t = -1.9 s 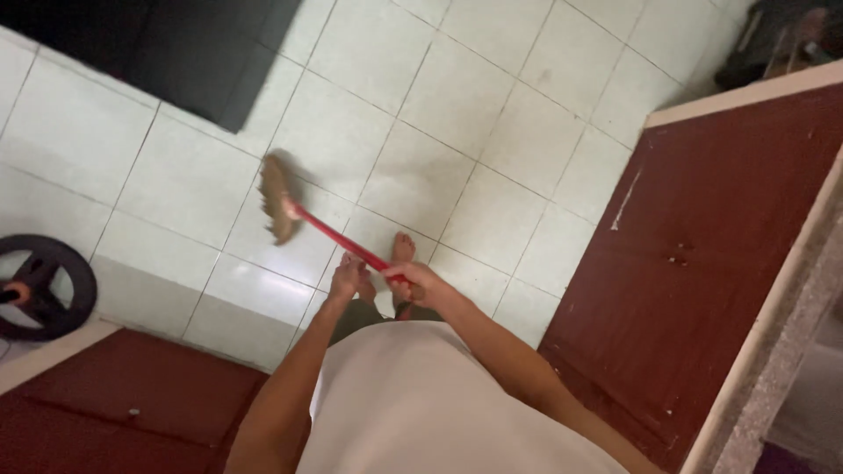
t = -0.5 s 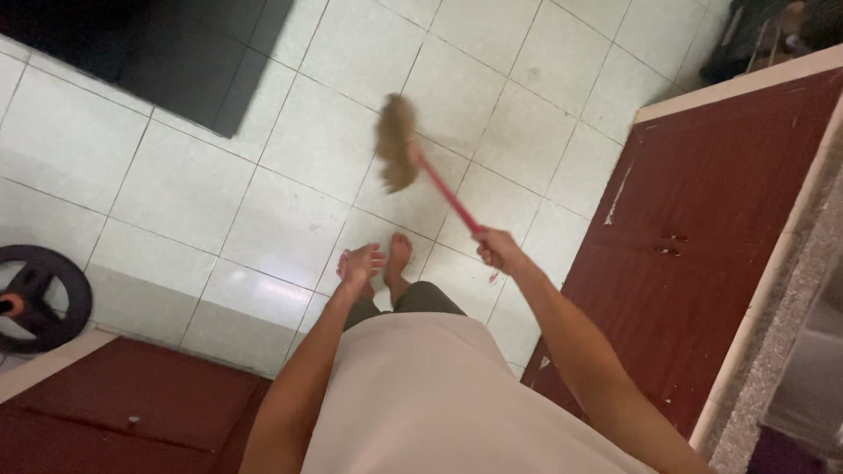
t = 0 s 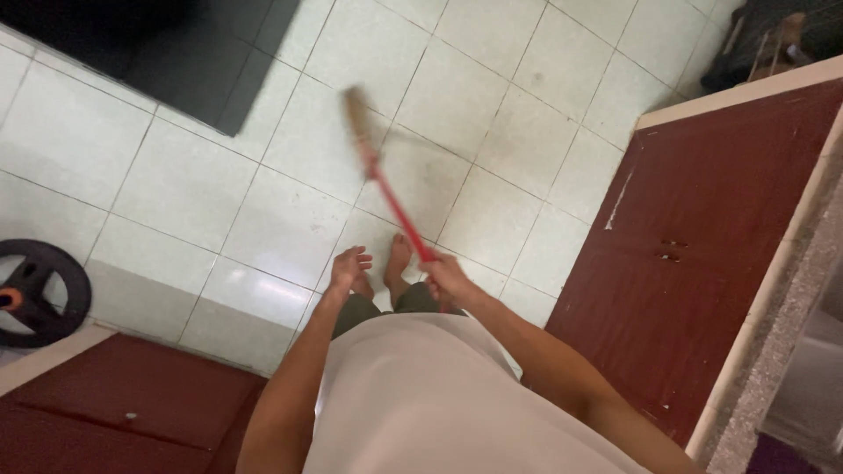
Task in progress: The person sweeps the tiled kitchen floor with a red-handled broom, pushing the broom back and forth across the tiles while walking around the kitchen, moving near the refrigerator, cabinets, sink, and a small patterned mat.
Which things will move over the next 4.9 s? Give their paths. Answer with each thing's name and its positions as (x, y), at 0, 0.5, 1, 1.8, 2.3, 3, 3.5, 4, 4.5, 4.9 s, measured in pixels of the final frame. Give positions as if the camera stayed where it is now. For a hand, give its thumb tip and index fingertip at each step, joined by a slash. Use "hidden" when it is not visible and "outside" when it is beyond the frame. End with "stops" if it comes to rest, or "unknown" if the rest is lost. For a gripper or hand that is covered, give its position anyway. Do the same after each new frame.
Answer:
red-handled broom: (381, 184) (349, 222) (428, 154) (484, 140) (403, 136) (427, 39) (331, 86) (374, 8) outside (432, 21)
left hand: (356, 245)/(366, 248) (343, 257)/(353, 265) (373, 240)/(382, 236) (406, 227)/(408, 232) (414, 213)/(412, 216) (385, 124)/(394, 142) (383, 118)/(389, 124) (388, 115)/(387, 117) (419, 69)/(421, 78) (440, 64)/(445, 74)
right hand: (421, 266)/(418, 252) (423, 265)/(418, 266) (448, 241)/(448, 229) (503, 205)/(501, 203) (454, 203)/(448, 197) (477, 108)/(474, 108) (435, 122)/(435, 120) (431, 28)/(450, 33) (451, 41)/(454, 42) (496, 56)/(486, 47)

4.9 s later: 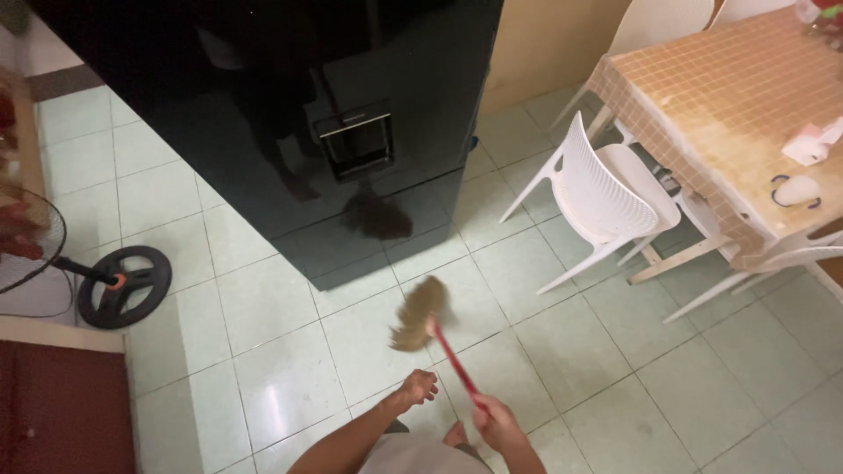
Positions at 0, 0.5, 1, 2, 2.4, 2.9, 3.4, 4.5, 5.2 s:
red-handled broom: (441, 342) (452, 327) (423, 344) (419, 353) (440, 331) (420, 351) (527, 335) (487, 287) (484, 278)
left hand: (437, 372)/(441, 379) (429, 368)/(434, 373) (427, 375)/(433, 382) (424, 380)/(429, 388) (419, 382)/(426, 387) (438, 388)/(442, 398) (486, 375)/(488, 383) (461, 341)/(465, 352) (416, 321)/(423, 335)
right hand: (472, 404)/(470, 391) (463, 392)/(461, 387) (457, 396)/(456, 399) (460, 395)/(462, 404) (452, 394)/(452, 384) (465, 411)/(457, 406) (517, 408)/(516, 399) (487, 366)/(488, 356) (484, 343)/(487, 340)

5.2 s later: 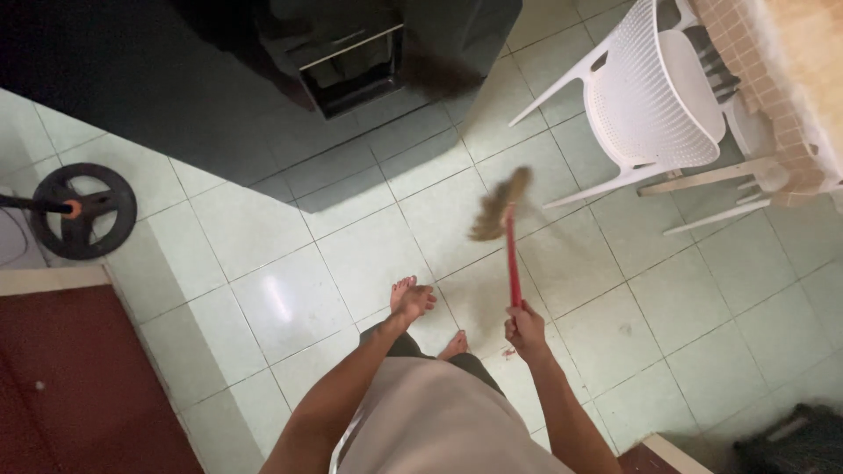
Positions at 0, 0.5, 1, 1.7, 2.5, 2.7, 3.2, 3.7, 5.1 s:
red-handled broom: (510, 236) (386, 255) (472, 208) (454, 236) (455, 233) (492, 259) (537, 278) (490, 245) (588, 351)
left hand: (433, 284)/(441, 298) (420, 289)/(417, 287) (416, 268)/(419, 278) (447, 285)/(448, 298) (457, 294)/(453, 311) (461, 297)/(458, 309) (463, 296)/(461, 304) (468, 286)/(465, 291) (497, 315)/(486, 318)
right hand: (509, 310)/(511, 304) (451, 324)/(443, 315) (493, 277)/(495, 275) (484, 329)/(483, 319) (475, 333)/(478, 322) (505, 346)/(500, 336) (508, 353)/(519, 343) (518, 331)/(509, 321) (513, 369)/(525, 376)

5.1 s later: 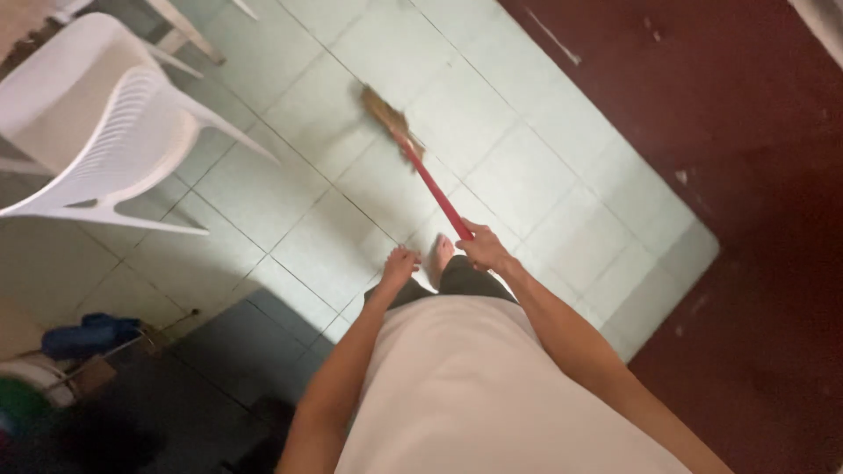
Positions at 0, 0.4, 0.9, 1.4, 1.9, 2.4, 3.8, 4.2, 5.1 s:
red-handled broom: (419, 167) (535, 216) (532, 261) (604, 261) (605, 326) (604, 278) (679, 333) (589, 266) (653, 224)
left hand: (415, 249)/(421, 254) (466, 261)/(465, 263) (511, 294)/(507, 297) (546, 309)/(540, 313) (554, 325)/(545, 322) (551, 333)/(541, 330) (588, 339)/(578, 337) (575, 329)/(563, 327) (634, 267)/(623, 264)
right hand: (462, 245)/(464, 221) (567, 319)/(569, 303) (536, 307)/(532, 300) (632, 370)/(620, 349) (586, 367)/(584, 359) (619, 389)/(614, 362) (638, 388)/(639, 377) (597, 364)/(593, 337) (644, 289)/(637, 275)

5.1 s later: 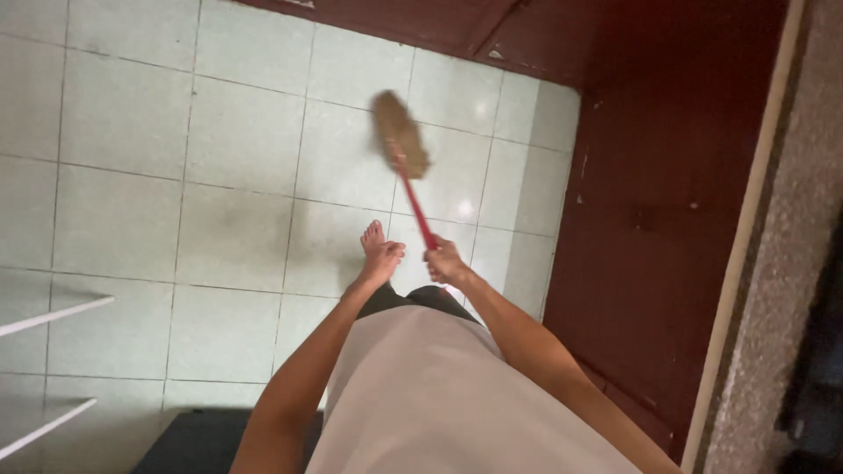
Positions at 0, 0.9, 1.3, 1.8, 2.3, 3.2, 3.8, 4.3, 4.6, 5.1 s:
red-handled broom: (406, 183) (601, 122) (464, 97) (522, 68) (429, 42) (264, 52) outside outside outside (175, 19)
left hand: (404, 244)/(399, 243) (480, 179)/(475, 176) (470, 168)/(471, 171) (486, 148)/(484, 148) (437, 136)/(441, 139) (352, 125)/(363, 129) (329, 98)/(342, 100) (318, 37)/(329, 44) (323, 48)/(331, 52) (342, 100)/(347, 101)
right hand: (428, 258)/(425, 240) (591, 179)/(588, 179) (481, 159)/(475, 157) (579, 160)/(567, 136) (483, 110)/(474, 92) (344, 86)/(346, 82) (369, 35)/(360, 28) outside outside (306, 7)/(299, 8)

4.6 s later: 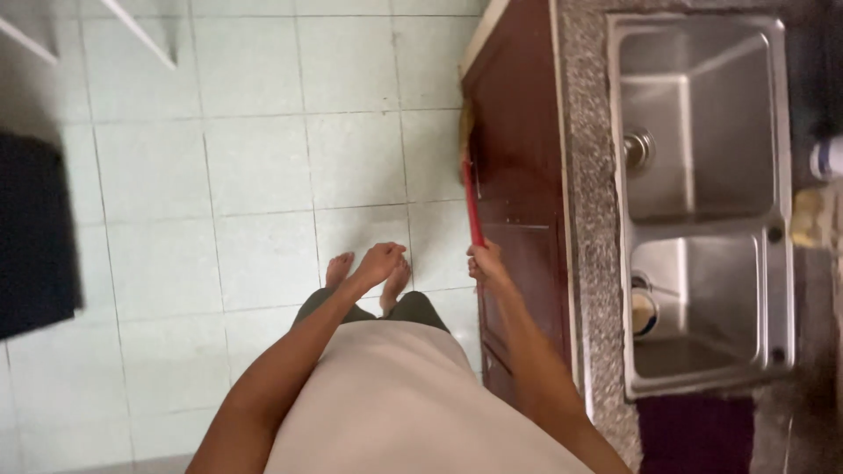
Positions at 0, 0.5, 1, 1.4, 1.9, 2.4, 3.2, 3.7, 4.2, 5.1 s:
red-handled broom: (468, 176) (372, 140) (310, 315) (386, 247) (340, 352) (397, 192) (377, 265) (391, 143) (393, 227) (338, 257)
left hand: (397, 248)/(402, 251) (360, 274)/(366, 273) (375, 323)/(381, 308) (405, 348)/(411, 338) (408, 339)/(415, 332) (419, 274)/(426, 274) (422, 267)/(429, 270) (427, 259)/(432, 261) (419, 252)/(423, 254) (405, 245)/(407, 244)
right hand: (466, 252)/(467, 242) (416, 236)/(416, 228) (415, 322)/(414, 318) (458, 268)/(458, 264) (441, 322)/(440, 316) (475, 194)/(473, 191) (459, 236)/(459, 236) (477, 176)/(462, 166) (484, 192)/(474, 190) (431, 236)/(426, 236)

